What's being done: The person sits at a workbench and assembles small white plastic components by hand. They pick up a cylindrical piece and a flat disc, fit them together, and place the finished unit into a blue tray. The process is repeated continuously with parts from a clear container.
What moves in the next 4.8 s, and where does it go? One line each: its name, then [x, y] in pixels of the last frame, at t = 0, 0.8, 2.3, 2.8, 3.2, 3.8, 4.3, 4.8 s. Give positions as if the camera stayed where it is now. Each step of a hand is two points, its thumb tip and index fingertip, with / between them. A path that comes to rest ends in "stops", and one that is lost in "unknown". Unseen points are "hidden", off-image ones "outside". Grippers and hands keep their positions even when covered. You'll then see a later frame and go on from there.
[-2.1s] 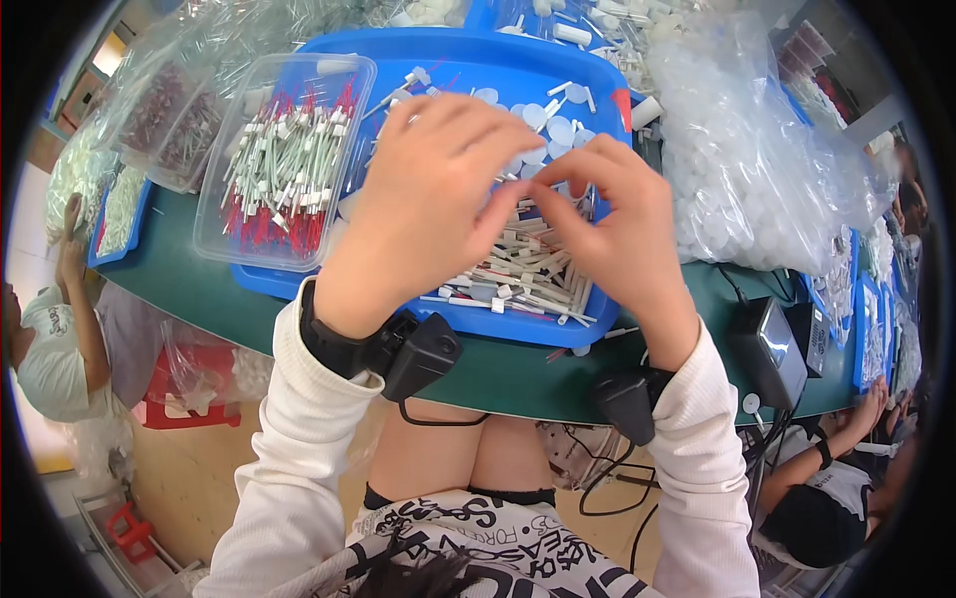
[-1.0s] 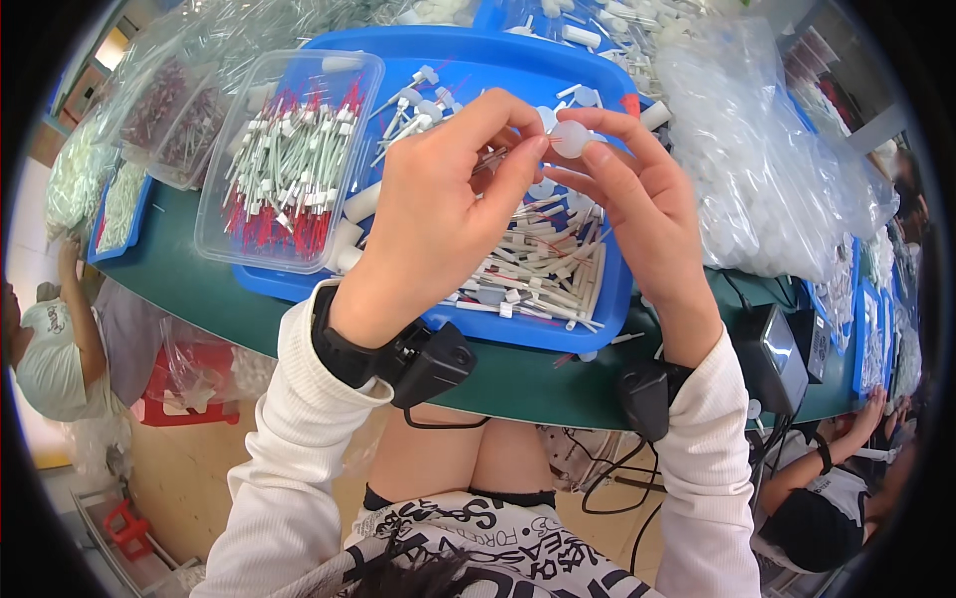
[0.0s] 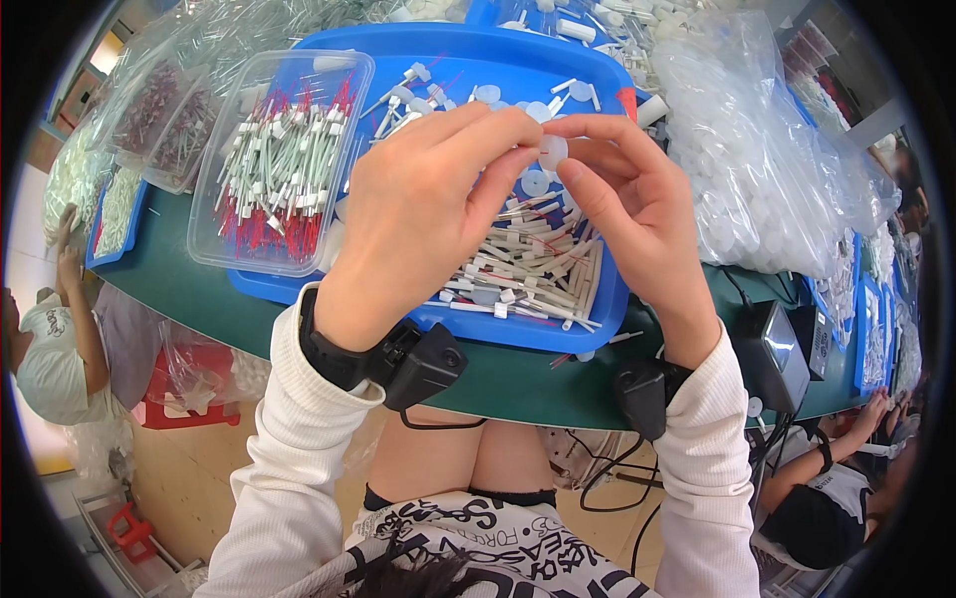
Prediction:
translucent plastic disc: hidden hidden hidden hidden [421, 105] [429, 95] [542, 158] [546, 178]
left hand: [509, 153]/[517, 140] [487, 151]/[509, 124] [438, 101]/[426, 81] [472, 193]/[476, 160] [429, 135]/[419, 107] [441, 106]/[441, 80] [531, 165]/[545, 140] [529, 173]/[545, 141]
right hand: [566, 175]/[555, 135] [561, 173]/[551, 136] [596, 139]/[593, 121] [570, 182]/[567, 157] [516, 241]/[511, 218] [501, 262]/[511, 244] [525, 195]/[527, 191] [540, 198]/[539, 145]

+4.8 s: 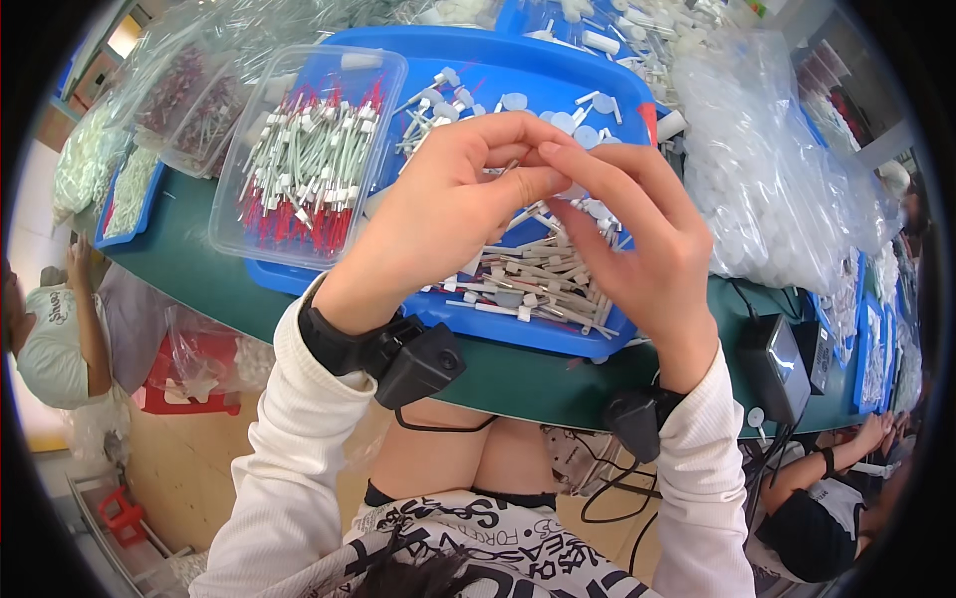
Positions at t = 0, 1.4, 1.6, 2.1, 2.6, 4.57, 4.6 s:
translucent plastic disc: [572, 185] [591, 167] [586, 170] [589, 168] [596, 177] hidden hidden
white stem with red wire: hidden [532, 178] [530, 178] [554, 160] [579, 178] hidden hidden
left hand: [557, 179]/[572, 150] [554, 179]/[555, 168] [555, 179]/[558, 171] [526, 164]/[551, 132] [532, 186]/[560, 167] [566, 172]/[587, 182] [565, 172]/[585, 185]
right hand: [565, 204]/[569, 154] [592, 191]/[586, 151] [584, 194]/[579, 154] [589, 194]/[586, 152] [589, 203]/[589, 162] [638, 164]/[618, 128] [638, 167]/[615, 129]

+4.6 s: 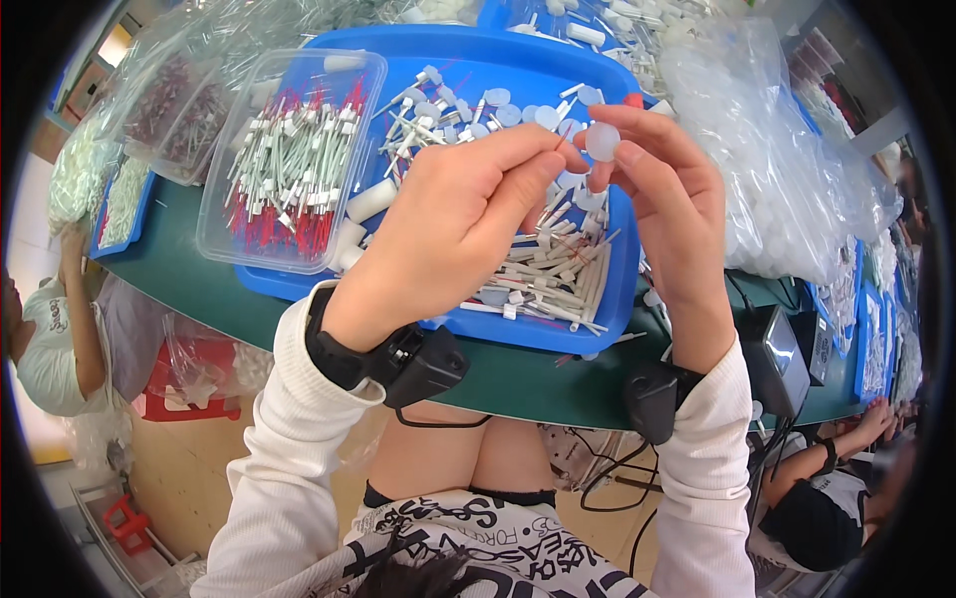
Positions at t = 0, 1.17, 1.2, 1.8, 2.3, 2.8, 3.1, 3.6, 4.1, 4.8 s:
translucent plastic disc: [602, 142] [557, 173] [556, 174] [562, 160] [567, 155] [567, 159] [558, 163] hidden hidden hidden
white stem with red wire: hidden hidden hidden [545, 157] [537, 152] [546, 158] [544, 163] [474, 117] hidden hidden
left hand: [546, 165]/[568, 178] [533, 197]/[515, 225] [533, 197]/[514, 225] [526, 163]/[533, 158] [518, 158]/[529, 143] [506, 154]/[520, 151] [496, 159]/[527, 150] [463, 114]/[469, 95] [514, 228]/[525, 215] [539, 187]/[579, 151]
right hand: [622, 157]/[598, 120] [576, 195]/[553, 151] [575, 196]/[553, 153] [579, 172]/[562, 135] [578, 175]/[581, 110] [581, 177]/[570, 141] [576, 181]/[561, 151] [630, 123]/[622, 103] [602, 202]/[591, 171] [611, 162]/[599, 117]

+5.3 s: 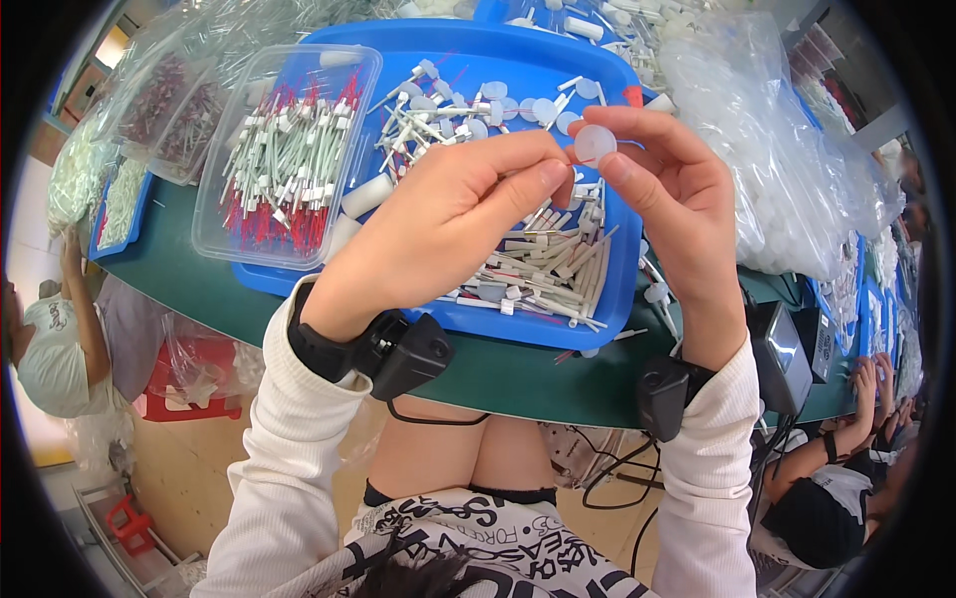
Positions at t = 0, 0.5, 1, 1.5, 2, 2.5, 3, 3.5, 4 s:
translucent plastic disc: [595, 145] [578, 150] [572, 157] [566, 164] [564, 157] [552, 167] [558, 161] [557, 157] hidden
white stem with red wire: [569, 164] [553, 150] [543, 150] [533, 150] [523, 150] [539, 171] [542, 166] [545, 162] hidden
left hand: [553, 174]/[553, 200] [527, 164]/[523, 176] [532, 168]/[536, 169] [527, 176]/[519, 178] [496, 158]/[512, 135] [491, 178]/[517, 167] [507, 184]/[521, 177] [506, 164]/[534, 154] [487, 182]/[513, 166]
right hand: [605, 164]/[589, 115] [588, 171]/[577, 128] [582, 180]/[572, 136] [576, 191]/[566, 141] [569, 185]/[570, 140] [557, 189]/[553, 150] [562, 179]/[553, 149] [563, 170]/[557, 140] [579, 195]/[577, 168]

